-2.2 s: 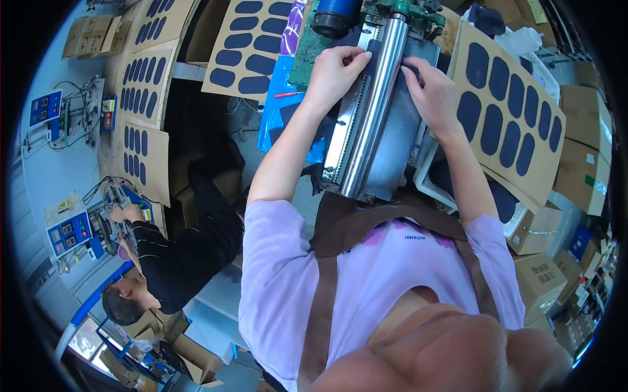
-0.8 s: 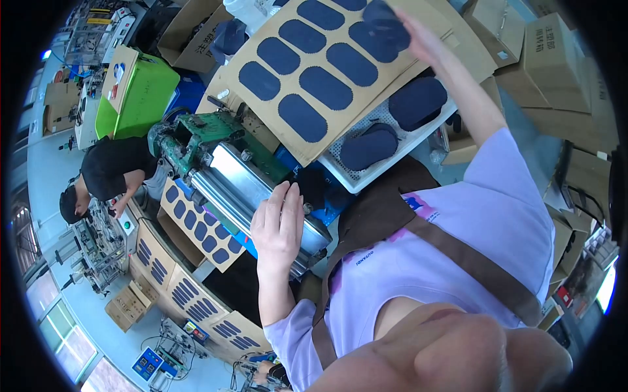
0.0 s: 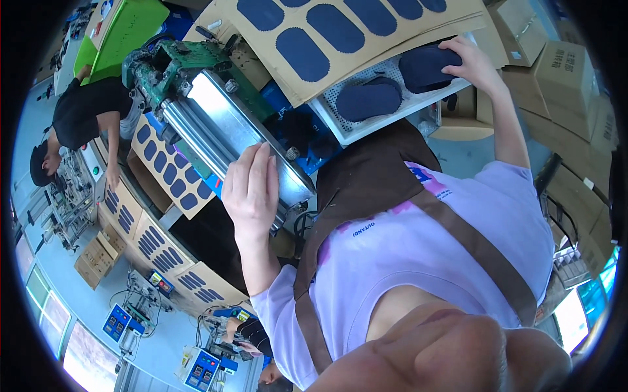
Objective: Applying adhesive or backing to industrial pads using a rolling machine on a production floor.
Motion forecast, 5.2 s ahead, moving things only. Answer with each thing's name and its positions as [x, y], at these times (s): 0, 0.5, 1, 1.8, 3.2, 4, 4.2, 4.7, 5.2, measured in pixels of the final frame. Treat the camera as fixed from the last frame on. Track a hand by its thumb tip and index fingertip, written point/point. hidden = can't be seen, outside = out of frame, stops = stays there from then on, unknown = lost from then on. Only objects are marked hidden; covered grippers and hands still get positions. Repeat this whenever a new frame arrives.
dark oval fabric pad: [430, 65] [443, 41] [243, 87] [223, 97] [181, 143] outside outside hidden hidden
left hand: [270, 158]/[269, 144] [262, 166]/[259, 154] [240, 183]/[231, 177] [205, 173]/[198, 166] [183, 165]/[176, 166] [280, 136]/[283, 121] [277, 136]/[279, 121] [276, 150]/[272, 137] [259, 173]/[248, 162]
right hand: [448, 61]/[444, 46] [454, 44]/[451, 33] [248, 69]/[231, 56] [226, 85]/[212, 83] [233, 143]/[213, 131] outside outside unknown

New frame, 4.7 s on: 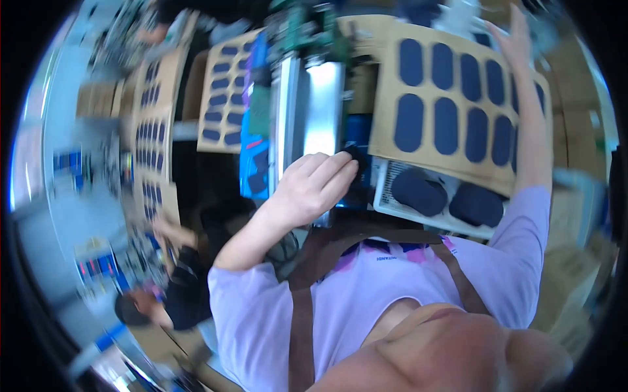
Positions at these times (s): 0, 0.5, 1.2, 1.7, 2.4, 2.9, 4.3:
translucent plastic squeeze bottle: [459, 18] [469, 1] [326, 118] [355, 99] [326, 93] [324, 94] [347, 94]
left hand: [343, 175]/[352, 164] [317, 179]/[319, 165] [364, 200]/[332, 109] [296, 216]/[301, 194] [224, 198]/[225, 195] [256, 180]/[252, 181] [257, 182]/[255, 181]
right hand: [492, 24]/[508, 8] outside [349, 145]/[381, 47] [370, 115]/[336, 62] [384, 87]/[311, 68] [385, 89]/[313, 67] [386, 109]/[355, 60]

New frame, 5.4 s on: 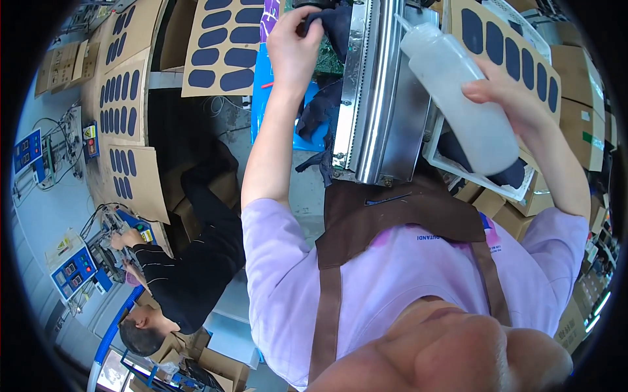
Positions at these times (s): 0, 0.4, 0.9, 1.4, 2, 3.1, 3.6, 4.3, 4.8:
translucent plastic squeeze bottle: [461, 100] [446, 108] [445, 115] [453, 128] hidden [459, 133] [457, 127] [539, 20] [511, 8]
dark fabric scrap: [318, 21] [345, 7] [361, 15] [362, 15] [366, 18] [359, 65] [359, 48] [356, 45] [352, 49]
left hand: [319, 26]/[317, 14] [344, 16]/[347, 4] [359, 19]/[364, 8] [360, 22]/[372, 14] [359, 45]/[365, 40] [346, 71]/[359, 64] [350, 56]/[366, 48] [344, 71]/[355, 60] [348, 65]/[356, 55]
right hand: [459, 87]/[446, 65] [457, 53]/[399, 67] [460, 61]/[404, 76] [473, 86]/[412, 88] unknown

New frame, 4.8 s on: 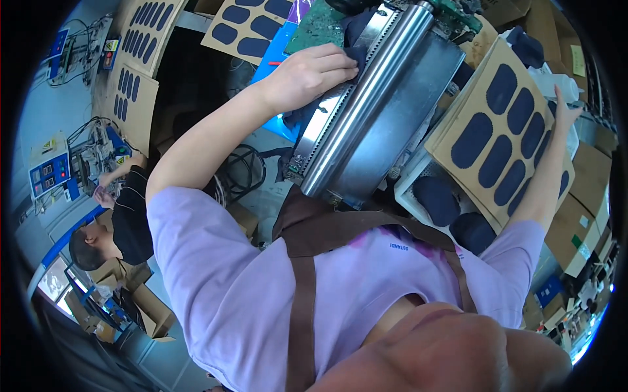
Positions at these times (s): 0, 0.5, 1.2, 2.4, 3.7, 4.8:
dark fabric scrap: [355, 59] [365, 55] hidden [377, 48] [355, 67] hidden
left hand: [345, 73]/[357, 66] [342, 67]/[358, 64] [365, 36]/[373, 31] [359, 61]/[363, 60] [343, 95]/[343, 94] [320, 141]/[315, 144]
right hand: [555, 85]/[577, 105] [566, 151]/[578, 159] [554, 161]/[567, 160] [547, 159]/[557, 156] [542, 174]/[549, 167] [540, 176]/[553, 166]

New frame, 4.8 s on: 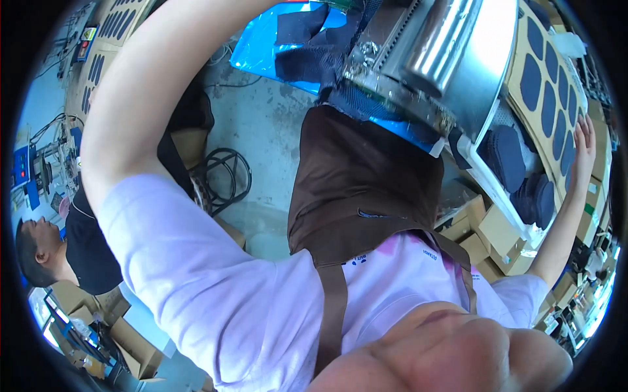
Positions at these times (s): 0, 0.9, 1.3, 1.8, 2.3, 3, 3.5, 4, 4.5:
dark fabric scrap: hidden [365, 32] outside outside [424, 55] [485, 288] hidden hidden hidden
left hand: [411, 17]/[401, 22] [350, 17]/[368, 20] outside outside [399, 29]/outside [491, 282]/[501, 271] [498, 284]/[502, 283] [494, 267]/[497, 269] [493, 261]/[493, 260]
right hand: [578, 126]/[583, 117] [573, 188]/[584, 178] [569, 187]/[581, 176] [560, 181]/[572, 169] [544, 201]/[561, 189] [419, 255]/[429, 252] [434, 239]/[441, 234] [428, 237]/[433, 231] [468, 248]/[474, 243]

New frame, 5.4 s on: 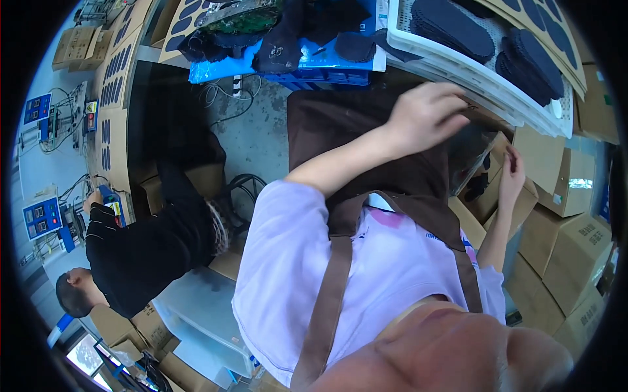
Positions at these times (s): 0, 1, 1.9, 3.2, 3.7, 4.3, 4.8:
dark fabric scrap: [355, 47] [373, 67] [381, 98] [273, 96] [286, 86] [314, 92] [306, 114]
left hand: [460, 116]/[462, 106] [353, 71]/[359, 65] [329, 74]/[402, 89] [324, 137]/[269, 87] [319, 135]/[281, 95] [286, 101]/[302, 92] [298, 96]/[311, 97]
right hand: [507, 156]/[509, 147] [413, 96]/[410, 76] [398, 100]/[385, 85] [278, 90]/[275, 82] [294, 75]/[295, 79] [316, 92]/[300, 85] [302, 105]/[283, 96]

